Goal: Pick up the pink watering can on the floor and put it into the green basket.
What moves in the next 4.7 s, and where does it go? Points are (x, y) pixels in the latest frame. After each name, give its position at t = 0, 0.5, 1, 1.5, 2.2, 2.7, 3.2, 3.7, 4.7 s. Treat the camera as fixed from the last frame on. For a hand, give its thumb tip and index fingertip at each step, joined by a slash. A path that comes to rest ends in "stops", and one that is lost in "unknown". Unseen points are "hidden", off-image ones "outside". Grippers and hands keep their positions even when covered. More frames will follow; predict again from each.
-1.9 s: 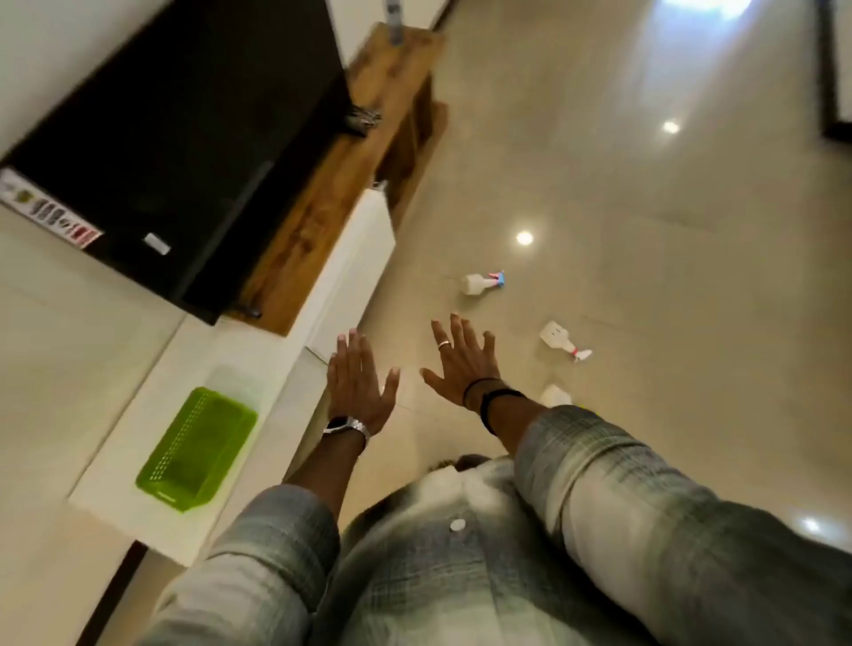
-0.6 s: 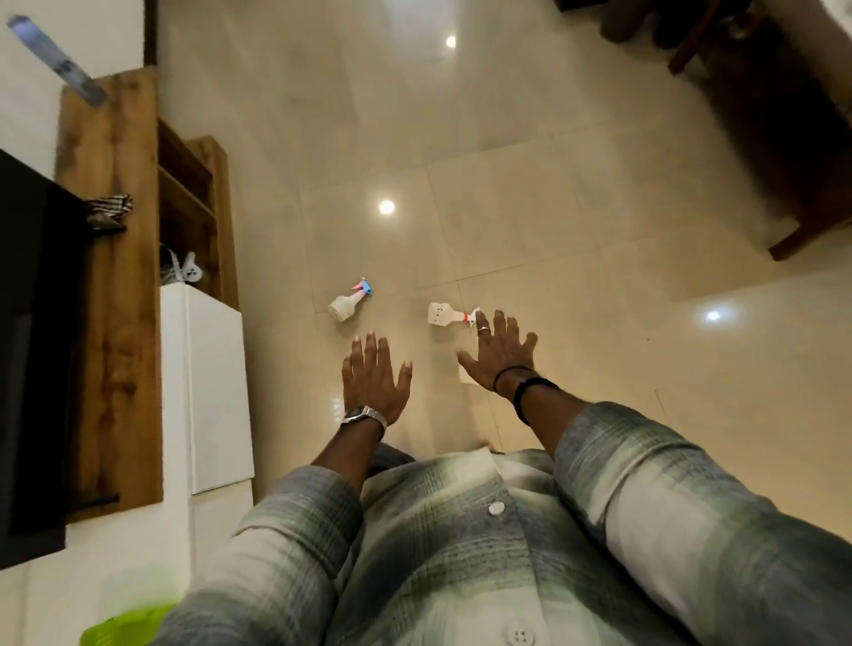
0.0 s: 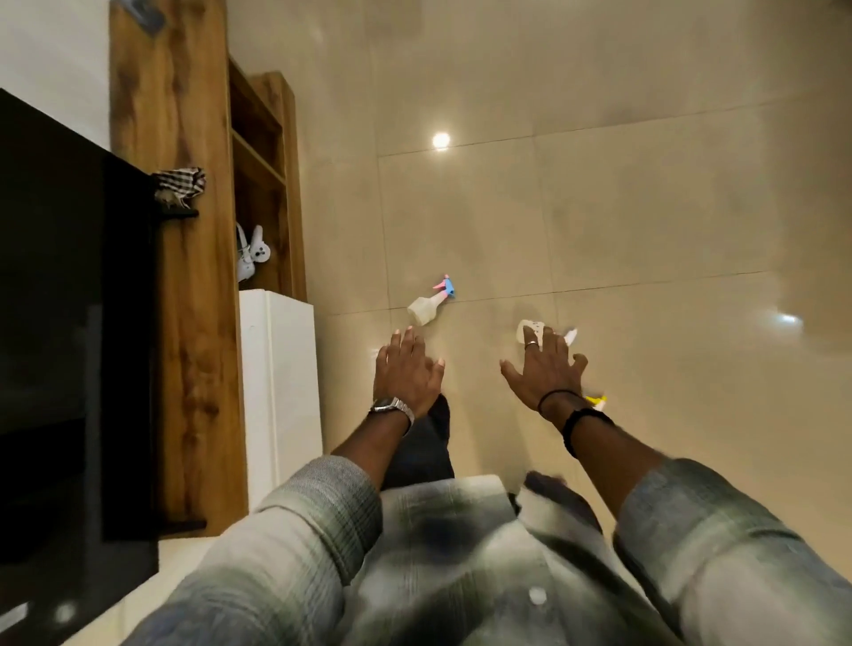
spray bottle with pink and blue nozzle: (427, 306) (427, 306) (427, 306) (436, 301) (392, 281) (338, 345) (334, 513) outside outside
left hand: (437, 355)/(417, 331) (422, 296)/(411, 280) (422, 300)/(415, 295) (434, 308)/(424, 296) (412, 314)/(385, 286) (388, 352)/(342, 342) (385, 513)/(347, 526) outside outside
right hand: (503, 355)/(527, 324) (460, 301)/(473, 283) (438, 304)/(438, 316) (434, 292)/(440, 310) (379, 304)/(395, 280) (334, 358)/(334, 348) (333, 551)/(336, 516) outside outside

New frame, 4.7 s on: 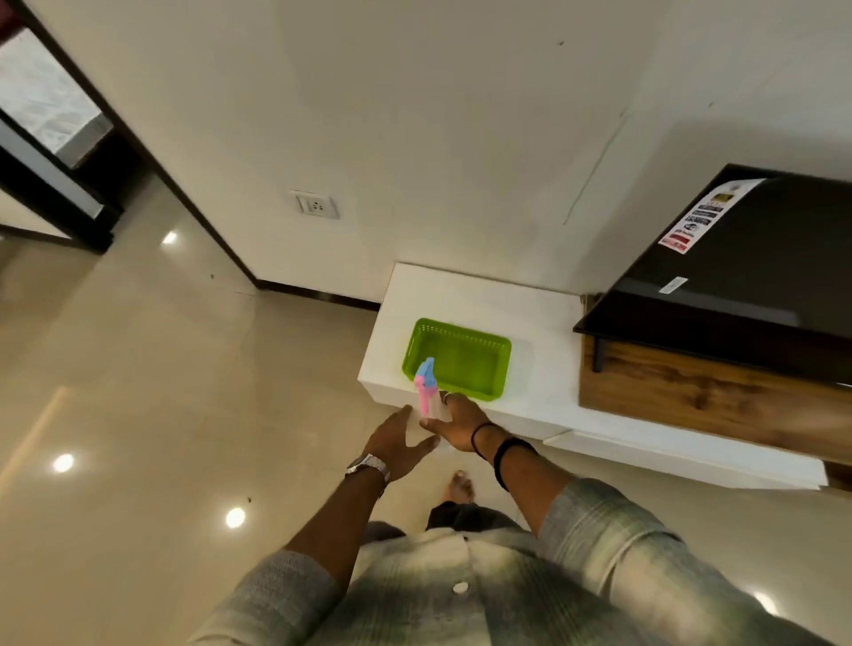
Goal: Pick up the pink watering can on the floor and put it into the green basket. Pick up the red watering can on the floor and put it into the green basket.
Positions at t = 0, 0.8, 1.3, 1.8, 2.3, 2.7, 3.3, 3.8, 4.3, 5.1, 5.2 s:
spray bottle with pink and blue nozzle: (425, 406) (441, 339) (430, 334) stops
left hand: (437, 438)/(409, 409) (428, 354)/(425, 327) (419, 358)/(422, 333) (399, 368)/(400, 356) (451, 434)/(461, 416) (519, 636)/(533, 609) outside outside outside outside outside
right hand: (419, 420)/(435, 412) (429, 342)/(447, 338) (425, 344)/(435, 336) (426, 364)/(451, 353) (461, 455)/(497, 452) outside outside outside outside outside outside

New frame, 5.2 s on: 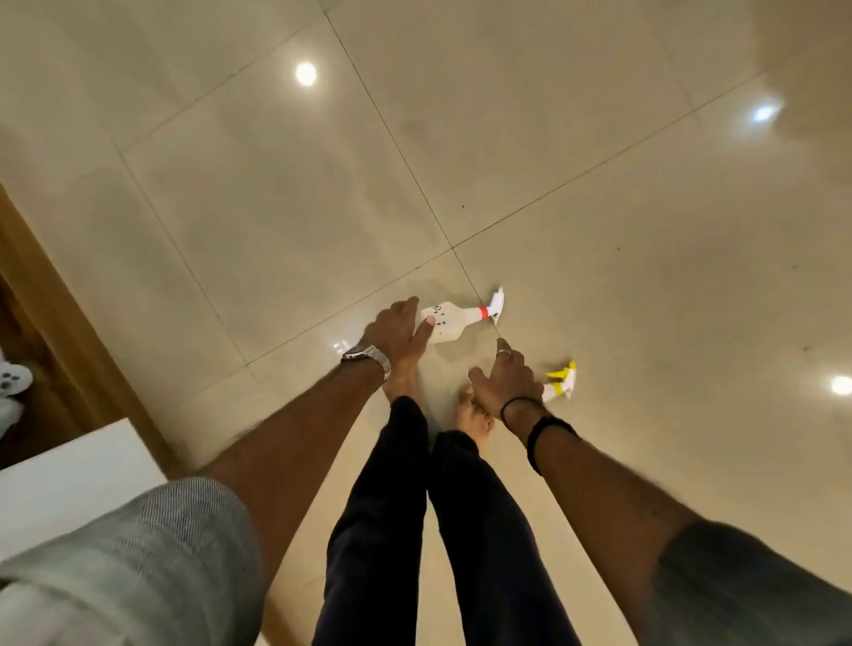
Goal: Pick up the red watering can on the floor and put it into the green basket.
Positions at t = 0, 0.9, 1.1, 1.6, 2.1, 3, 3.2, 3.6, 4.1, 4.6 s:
spray bottle with red collar and white nozzle: (449, 321) (462, 310) (468, 307) (426, 401) outside outside outside outside outside outside
left hand: (429, 321)/(414, 302) (456, 300)/(445, 310) (452, 305)/(448, 306) (407, 424)/(399, 385) outside outside outside outside outside outside
right hand: (474, 370)/(501, 345) (455, 303)/(452, 315) (458, 306)/(457, 316) (411, 408)/(430, 394) outside outside outside outside outside outside

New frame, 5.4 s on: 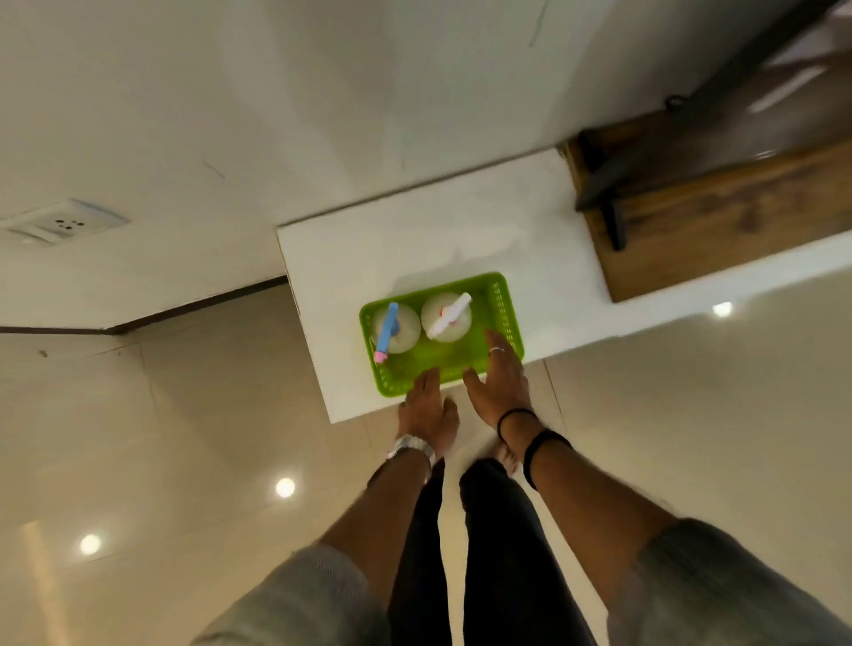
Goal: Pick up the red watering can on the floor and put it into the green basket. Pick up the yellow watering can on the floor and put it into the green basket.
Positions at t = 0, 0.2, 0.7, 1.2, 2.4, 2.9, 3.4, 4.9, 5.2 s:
spray bottle with yellow trigger: (700, 599) (700, 599) (700, 599) (700, 599) (705, 596) (695, 596) outside outside outside
left hand: (447, 401)/(435, 372) (469, 422)/(458, 397) (706, 606)/(680, 553) outside (747, 616)/(746, 604) (746, 624)/(730, 602) outside outside outside
right hand: (467, 369)/(491, 331) (502, 425)/(523, 378) outside/(766, 612) outside (724, 633)/(707, 630) (738, 616)/(715, 600) outside outside outside

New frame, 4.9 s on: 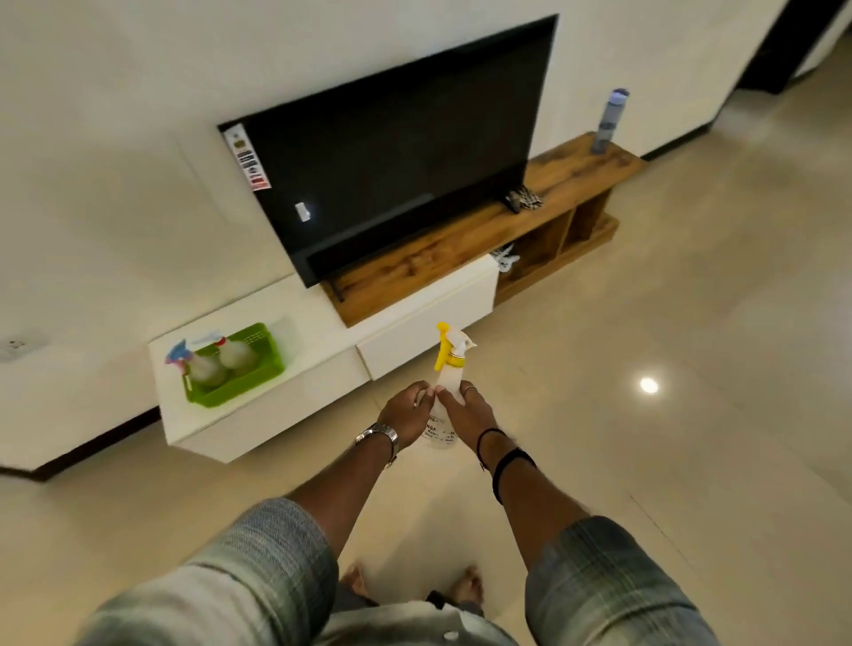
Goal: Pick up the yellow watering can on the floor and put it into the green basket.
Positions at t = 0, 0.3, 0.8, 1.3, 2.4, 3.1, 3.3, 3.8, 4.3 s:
spray bottle with yellow trigger: (446, 398) (345, 408) (219, 438) (203, 420) (243, 348) (254, 356) stops
left hand: (427, 388)/(430, 391) (330, 403)/(340, 403) (200, 441)/(216, 439) (189, 425)/(203, 420) (232, 359)/(236, 359) (243, 372)/(243, 368) (244, 370)/(242, 367) (232, 377)/(230, 367) (178, 436)/(170, 445)
right hand: (433, 388)/(436, 389) (336, 400)/(347, 404) (201, 435)/(228, 433) (188, 419)/(213, 415) (241, 352)/(251, 336) (253, 362)/(263, 348) (254, 361)/(264, 348) (257, 359)/(265, 340) (270, 394)/(285, 378)

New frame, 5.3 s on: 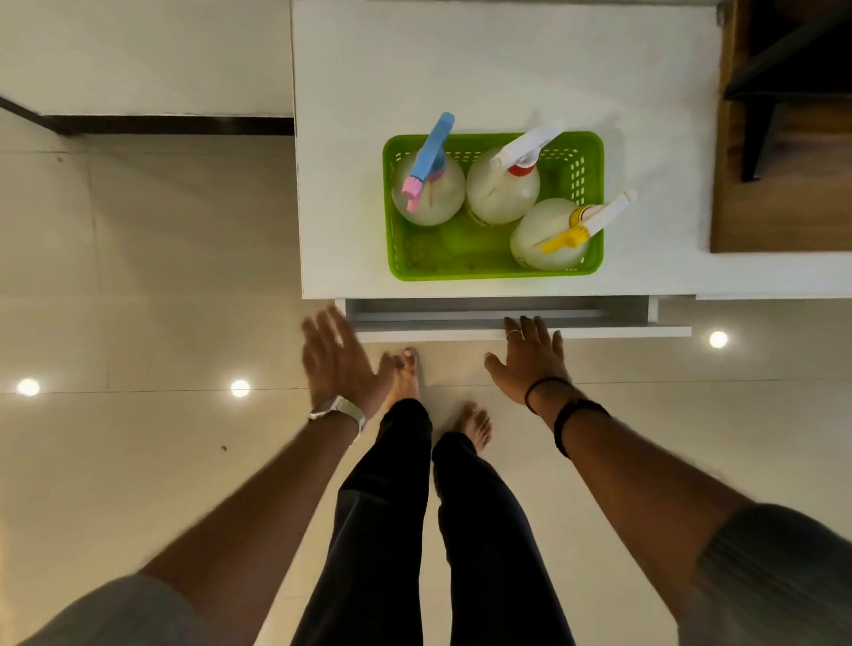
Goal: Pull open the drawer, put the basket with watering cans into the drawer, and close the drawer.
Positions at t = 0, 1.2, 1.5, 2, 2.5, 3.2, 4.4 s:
spray bottle with pink and blue nozzle: (429, 182) (429, 182) (429, 182) (429, 182) (429, 182) (431, 289) (390, 395)
spray bottle with red collar and white nozzle: (505, 182) (505, 182) (505, 182) (505, 182) (505, 182) (507, 297) (437, 392)
spray bottle with yellow trigger: (554, 233) (554, 233) (554, 233) (554, 233) (554, 233) (553, 356) (473, 423)
green plastic basket: (493, 206) (493, 206) (493, 206) (493, 206) (493, 206) (493, 320) (432, 407)
white drawer: (503, 320) (506, 392) (506, 400) (501, 417) stops
left hand: (387, 351)/(331, 308) (463, 505)/(443, 453) (458, 507)/(438, 481) (430, 468)/(415, 448) (355, 222)/(372, 230) (365, 312)/(419, 324) (365, 397)/(376, 399)
right hand: (491, 352)/(512, 316) (502, 518)/(511, 460) (494, 505)/(507, 471) (505, 464)/(515, 448) (621, 247)/(607, 254) (627, 333)/(587, 330) (497, 420)/(494, 406)

